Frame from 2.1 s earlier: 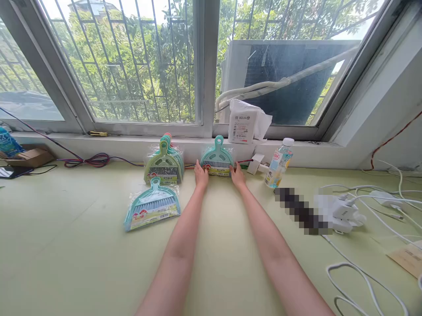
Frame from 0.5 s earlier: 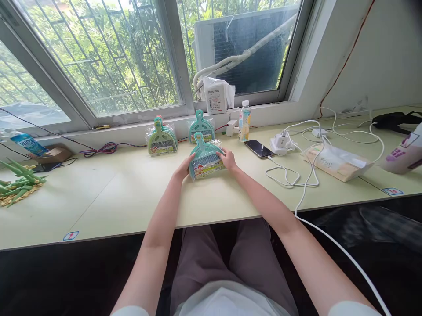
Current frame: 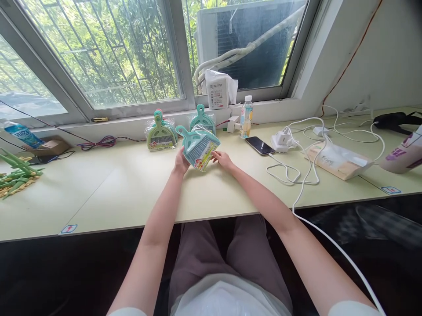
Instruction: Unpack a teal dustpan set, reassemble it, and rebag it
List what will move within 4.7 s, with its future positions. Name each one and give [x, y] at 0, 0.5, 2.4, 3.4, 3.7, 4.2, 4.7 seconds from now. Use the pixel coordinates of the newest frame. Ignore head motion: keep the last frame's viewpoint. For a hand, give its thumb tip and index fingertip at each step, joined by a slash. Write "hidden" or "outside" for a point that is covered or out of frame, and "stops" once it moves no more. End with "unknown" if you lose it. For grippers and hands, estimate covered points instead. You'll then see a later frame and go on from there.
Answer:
teal dustpan: [198, 144] [203, 147] [202, 150] [202, 159] [199, 163] [206, 165] [228, 168]
teal hand brush: [199, 147] [204, 149] [205, 152] [231, 147] [231, 164] [244, 163] [230, 166]
colorful paper label card: [206, 156] [215, 153] [227, 147] [277, 150] stops
clear plastic bag: [200, 147] [205, 150] [144, 170] stops
left hand: [184, 146]/[190, 146] [188, 148]/[192, 151] [196, 152]/[197, 153] [190, 149]/[193, 153] [183, 154]/[183, 157] [193, 157]/[191, 165] [213, 164]/[212, 153]
right hand: [211, 152]/[210, 158] [216, 151]/[219, 146] [230, 142]/[225, 148] [232, 136]/[228, 144] [235, 148]/[234, 152] [235, 158]/[237, 150] [222, 164]/[220, 156]

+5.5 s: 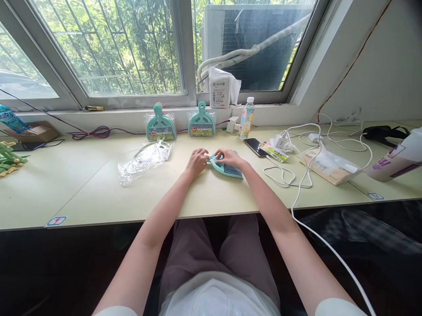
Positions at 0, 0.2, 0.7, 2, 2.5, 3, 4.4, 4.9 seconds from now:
teal dustpan: [224, 167] [220, 163] [208, 152] [206, 150] [203, 142] [213, 142] [206, 152] [205, 145]
teal hand brush: [227, 165] [220, 163] [209, 153] [206, 149] [204, 142] [214, 142] [207, 152] [205, 146]
colorful paper label card: [275, 153] [275, 153] [271, 148] [210, 160] [210, 151] [219, 150] [215, 153] [212, 151]
clear plastic bag: [142, 163] [142, 163] [142, 163] [142, 163] [142, 163] hidden [172, 142] [186, 133]
left hand: [205, 161]/[211, 161] [209, 151]/[203, 141] [201, 147]/[202, 146] [204, 156]/[199, 149] [200, 149]/[196, 144] unknown
right hand: [217, 162]/[215, 157] [216, 154]/[219, 152] [276, 149]/[280, 151] [217, 151]/[219, 145] [210, 152]/[212, 149] [218, 150]/[221, 147] [215, 156]/[215, 150] [210, 151]/[213, 148]

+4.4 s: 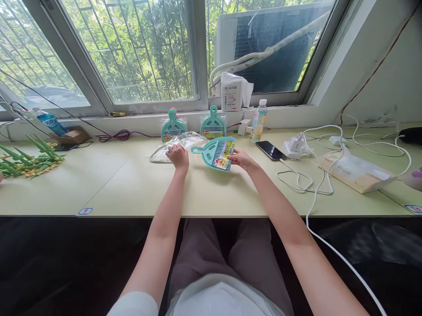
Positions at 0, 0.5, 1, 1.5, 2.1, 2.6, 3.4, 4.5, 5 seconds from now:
teal dustpan: [217, 154] [216, 147] [218, 135] [220, 136] [223, 132] [219, 133] [227, 135] [231, 132] [222, 139]
teal hand brush: [218, 154] [216, 148] [219, 137] [221, 138] [224, 134] [221, 135] [228, 136] [232, 133] [223, 140]
colorful paper label card: [226, 155] [223, 153] [224, 147] [227, 149] [229, 144] [227, 146] [230, 147] [234, 142] [226, 149]
clear plastic bag: [185, 144] [199, 136] [213, 128] [217, 130] [219, 126] [218, 130] [226, 133] [230, 131] [221, 138]
left hand: [183, 149]/[183, 149] [201, 147]/[199, 144] [209, 144]/[214, 146] [220, 154]/[219, 147] [219, 149]/[200, 137] [214, 148]/[200, 139] [222, 154]/[210, 139] [223, 150]/[224, 148] [214, 146]/[212, 145]
right hand: [226, 158]/[226, 152] [221, 153]/[224, 150] [223, 149]/[226, 145] [224, 149]/[228, 145] [227, 147]/[231, 144] [224, 148]/[228, 145] [243, 137]/[232, 143] [233, 145]/[235, 145] [227, 150]/[229, 148]

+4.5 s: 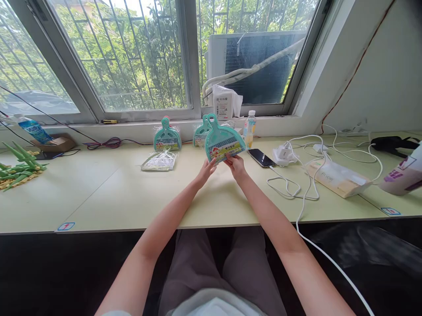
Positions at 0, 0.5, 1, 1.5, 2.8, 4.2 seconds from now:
teal dustpan: [223, 141] [214, 147] [213, 147] [214, 148] [215, 148] [213, 158]
teal hand brush: [224, 142] [215, 148] [214, 148] [215, 149] [215, 149] [213, 158]
colorful paper label card: [226, 150] [219, 157] [218, 158] [220, 159] [220, 156] [215, 164]
clear plastic bag: [222, 140] [213, 147] [212, 146] [214, 148] [213, 148] [213, 160]
left hand: [215, 158]/[216, 156] [207, 155]/[205, 153] [205, 155]/[203, 153] [206, 156]/[204, 152] [206, 159]/[211, 156] [205, 168]/[208, 167]
right hand: [225, 153]/[227, 153] [220, 158]/[221, 156] [217, 161]/[220, 157] [217, 161]/[220, 158] [217, 157]/[221, 156] [230, 155]/[228, 152]

